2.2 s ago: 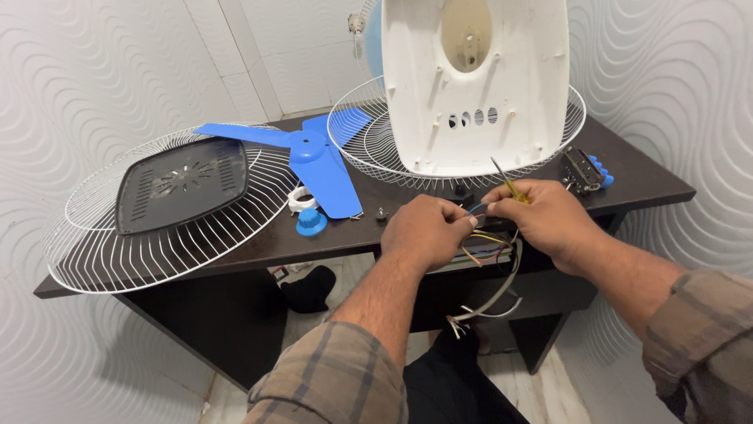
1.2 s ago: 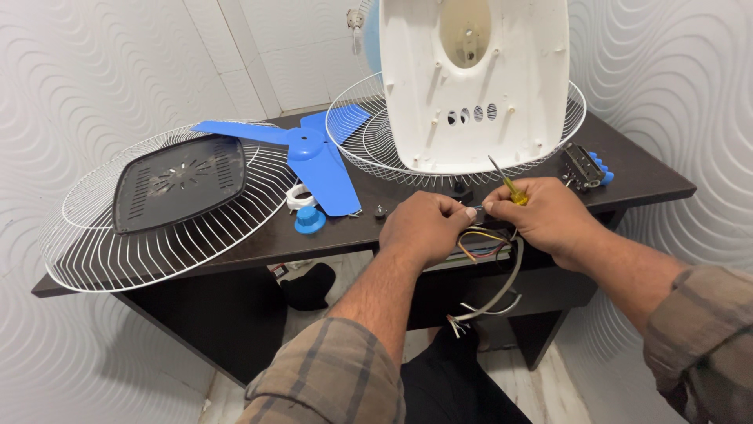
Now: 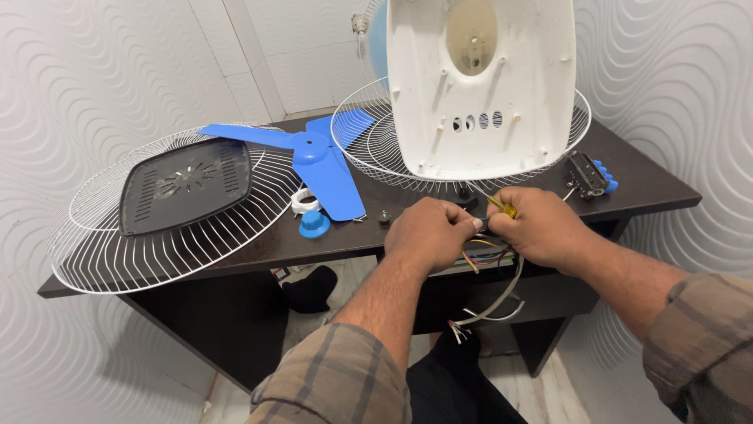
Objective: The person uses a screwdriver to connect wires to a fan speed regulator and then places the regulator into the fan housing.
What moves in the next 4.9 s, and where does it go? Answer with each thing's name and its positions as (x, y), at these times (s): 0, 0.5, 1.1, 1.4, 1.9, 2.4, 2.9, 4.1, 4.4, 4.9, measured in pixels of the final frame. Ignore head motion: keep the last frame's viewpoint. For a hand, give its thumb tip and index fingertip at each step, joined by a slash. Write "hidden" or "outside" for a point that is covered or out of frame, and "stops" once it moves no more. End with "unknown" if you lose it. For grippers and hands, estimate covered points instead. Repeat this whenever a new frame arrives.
yellow-handled screwdriver: (498, 204) (505, 197) (496, 203) (496, 200) (508, 193) (493, 202) (508, 192) (504, 194) stops

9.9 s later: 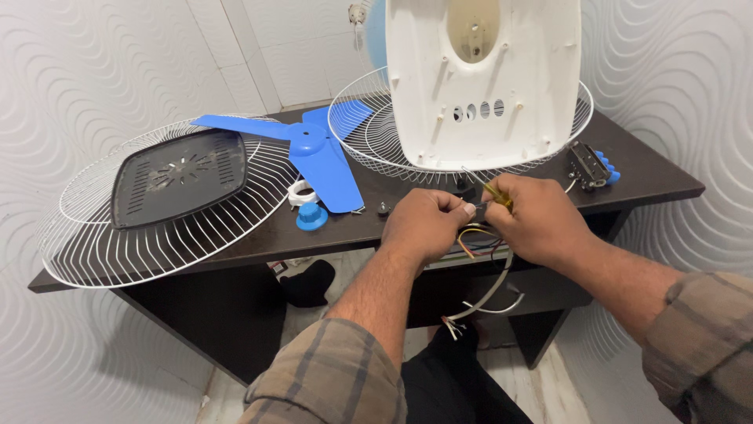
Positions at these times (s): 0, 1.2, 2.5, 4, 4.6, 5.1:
yellow-handled screwdriver: (493, 192) (487, 193) (508, 200) (517, 199) stops
left hand: (472, 211)/(465, 221) (473, 210)/(465, 218) (454, 206)/(448, 212) (433, 221)/(425, 217) (469, 229)/(470, 237) (468, 222)/(457, 218)
right hand: (489, 208)/(492, 205) (480, 209)/(486, 202) (491, 209)/(498, 204) (479, 222)/(498, 214) stops

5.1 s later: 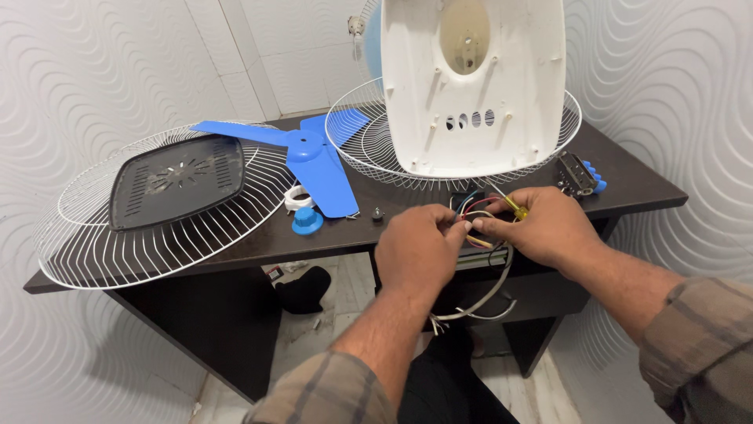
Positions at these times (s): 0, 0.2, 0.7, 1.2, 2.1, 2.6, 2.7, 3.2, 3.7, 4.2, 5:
yellow-handled screwdriver: (511, 204) (509, 205) (510, 203) (512, 206) (506, 195) (499, 204) (500, 204) (495, 201) stops
right hand: (476, 228)/(493, 219) (477, 229)/(495, 223) (477, 227)/(496, 218) (473, 236)/(495, 216) (482, 212)/(485, 205) (480, 218)/(482, 213) (482, 217)/(484, 215) (478, 216)/(483, 215) (482, 218)/(481, 215) (478, 216)/(479, 215) (487, 212)/(484, 217)

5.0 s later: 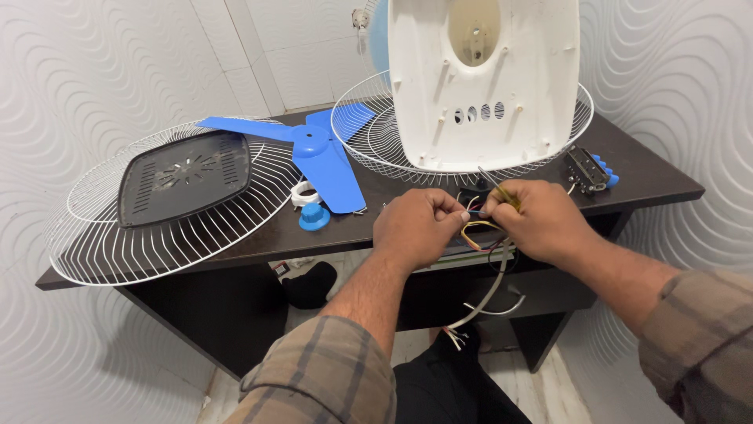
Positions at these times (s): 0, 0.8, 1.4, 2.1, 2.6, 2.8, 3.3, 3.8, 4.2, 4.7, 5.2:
left hand: (469, 218)/(457, 221) (468, 219)/(458, 220) (465, 217)/(458, 221) (462, 213)/(457, 219) (461, 213)/(458, 218) (460, 212)/(457, 217) (453, 205)/(449, 213) (452, 205)/(443, 209) (465, 220)/(449, 221) stops
right hand: (494, 208)/(491, 214) (486, 216)/(490, 218) (484, 216)/(488, 208) (485, 211)/(492, 209) (480, 212)/(486, 208) (480, 212)/(489, 212) (480, 216)/(486, 210) (477, 231)/(489, 201) (473, 234)/(483, 198) (479, 215)/(502, 197) (482, 217)/(484, 199)

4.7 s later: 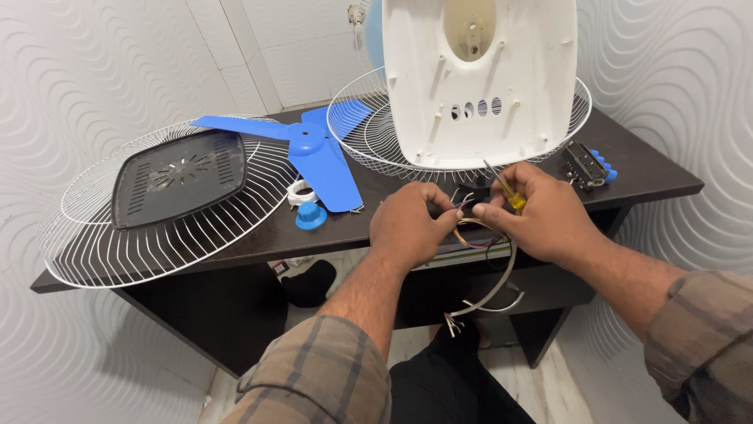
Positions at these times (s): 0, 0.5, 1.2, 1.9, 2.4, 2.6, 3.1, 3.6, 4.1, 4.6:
right hand: (478, 213)/(502, 194) (482, 216)/(484, 196) (480, 210)/(486, 210) (486, 210)/(492, 213) (487, 210)/(491, 211) (490, 208)/(494, 211) (489, 205)/(493, 214) (486, 211)/(491, 213) (486, 209)/(491, 213) (481, 211)/(483, 212)

